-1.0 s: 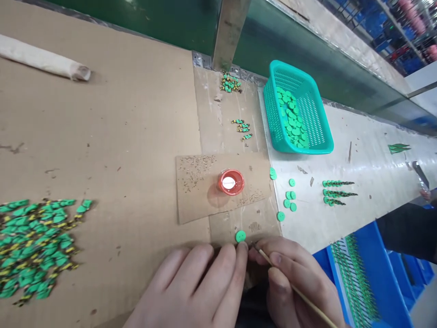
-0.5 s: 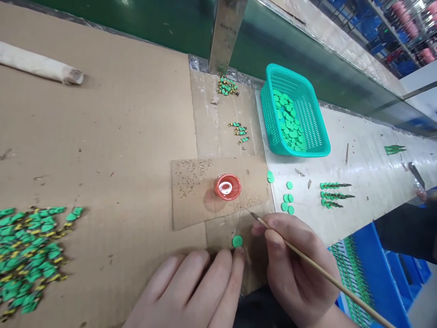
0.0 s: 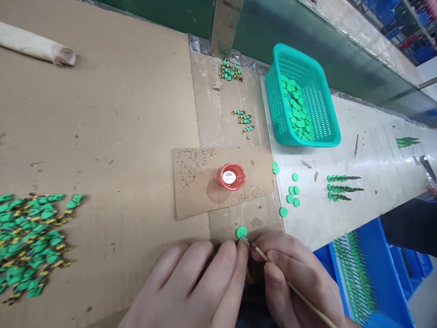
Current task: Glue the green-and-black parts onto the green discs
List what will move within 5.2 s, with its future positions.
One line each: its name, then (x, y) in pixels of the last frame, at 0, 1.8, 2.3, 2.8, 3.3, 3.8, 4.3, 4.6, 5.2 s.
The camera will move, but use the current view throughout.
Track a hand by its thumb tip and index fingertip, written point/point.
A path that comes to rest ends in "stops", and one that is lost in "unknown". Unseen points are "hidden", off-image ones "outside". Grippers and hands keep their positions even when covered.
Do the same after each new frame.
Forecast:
wooden glue applicator stick: (295, 288) (350, 220) (338, 224) (327, 288) (305, 292) (302, 289) (352, 287) (284, 263) (304, 272)
right hand: (274, 265)/(264, 261) (260, 194)/(254, 201) (280, 203)/(277, 209) (287, 255)/(289, 255) (272, 260)/(263, 262) (269, 258)/(261, 264) (289, 250)/(282, 239) (253, 238)/(242, 249) (265, 266)/(262, 256)

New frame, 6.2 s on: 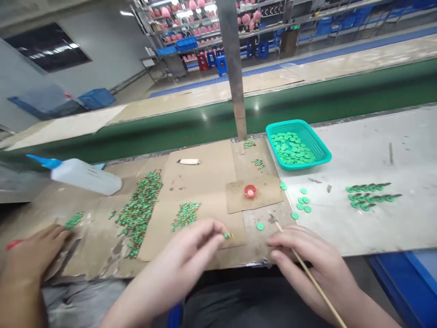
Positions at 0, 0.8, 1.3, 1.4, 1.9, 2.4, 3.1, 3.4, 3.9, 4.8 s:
wooden glue applicator stick: (307, 272) (312, 270) (292, 214) (289, 204) (263, 228) (307, 200) (311, 209) (312, 216) (320, 212) (278, 207)
green-and-black part: (227, 235) (266, 254) (256, 226) (251, 225) (219, 224) (258, 221) (260, 220) stops
left hand: (220, 232)/(219, 241) (260, 256)/(266, 254) (250, 227)/(254, 228) (245, 227)/(249, 228) (211, 225)/(212, 224) (254, 222)/(258, 222) (257, 221)/(260, 222) (259, 222)/(261, 223) stops
right hand: (278, 249)/(271, 248) (266, 244)/(270, 263) (294, 214)/(285, 211) (291, 213)/(285, 203) (266, 229)/(259, 230) (301, 206)/(286, 209) (304, 208)/(294, 214) (299, 222)/(299, 230) (304, 221)/(298, 223) (269, 213)/(272, 220)

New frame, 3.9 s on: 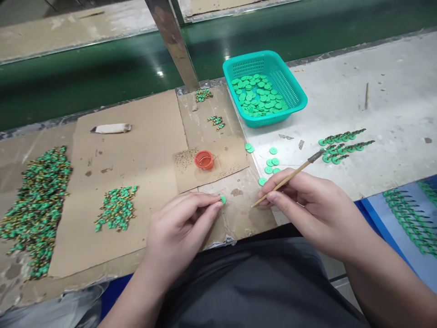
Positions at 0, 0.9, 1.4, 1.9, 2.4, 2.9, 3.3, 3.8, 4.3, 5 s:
wooden glue applicator stick: (288, 179) (236, 180) (226, 181) (226, 180) (218, 177) (240, 185) (234, 188) (237, 179) (276, 196) (286, 215)
green disc: (223, 200) (223, 200) hidden hidden hidden hidden hidden (221, 200) (207, 241) (224, 215)
green-and-black part: (221, 200) (220, 199) hidden hidden hidden hidden hidden (221, 201) (191, 236) (222, 212)
left hand: (217, 205)/(219, 204) (214, 205)/(219, 203) (213, 205)/(221, 203) (214, 205)/(221, 203) (215, 203)/(219, 204) (216, 204)/(221, 203) (216, 204)/(220, 203) (215, 204)/(220, 204) (193, 228)/(193, 230) (229, 209)/(220, 208)
right hand: (269, 193)/(262, 196) (223, 191)/(227, 199) (219, 192)/(228, 205) (220, 192)/(224, 203) (216, 192)/(223, 201) (227, 195)/(229, 206) (223, 199)/(225, 207) (226, 189)/(231, 200) (253, 205)/(252, 216) (270, 222)/(268, 227)

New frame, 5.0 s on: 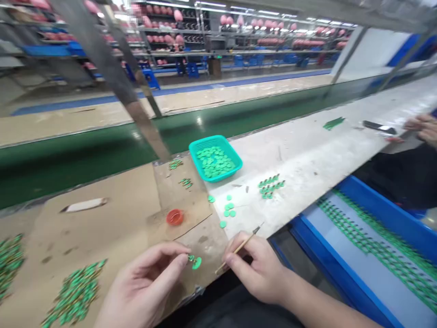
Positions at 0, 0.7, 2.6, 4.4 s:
wooden glue applicator stick: (238, 249) (323, 253) (246, 247) (195, 211)
green disc: (197, 263) (284, 189) hidden hidden
green-and-black part: (191, 258) (282, 182) hidden hidden
left hand: (194, 252)/(191, 256) (281, 185)/(283, 189) (168, 296)/(177, 288) (194, 280)/(194, 259)
right hand: (227, 257)/(228, 263) (310, 253)/(307, 263) (221, 219)/(213, 223) (177, 217)/(179, 227)

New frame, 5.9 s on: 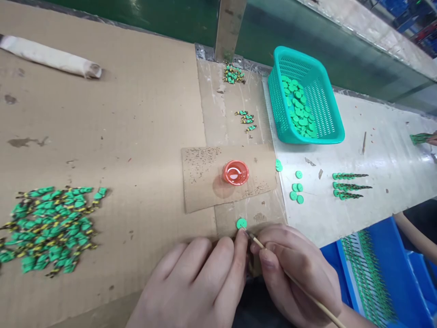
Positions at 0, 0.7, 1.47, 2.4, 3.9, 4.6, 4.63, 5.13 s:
wooden glue applicator stick: (295, 281) (353, 265) (326, 192) (344, 218) (322, 277) (269, 249) (266, 249) (296, 275)
right hand: (264, 250)/(253, 261) (303, 235)/(300, 235) (251, 174)/(254, 191) (269, 194)/(268, 205) (276, 246)/(271, 245) (255, 240)/(240, 249) (255, 242)/(241, 250) (275, 268)/(269, 262)

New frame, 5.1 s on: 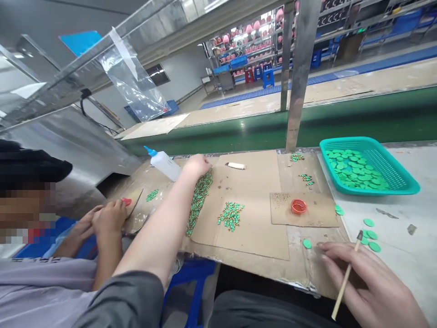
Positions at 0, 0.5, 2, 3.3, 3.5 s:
wooden glue applicator stick: (348, 273) (354, 265) (354, 236) (369, 230) (370, 231)
green-and-black part: hidden hidden (276, 229) (304, 231) (305, 231)
right hand: (327, 261)/(322, 255) (361, 271)/(340, 241) (342, 236)/(330, 234) (358, 229)/(358, 238) (357, 229)/(357, 239)

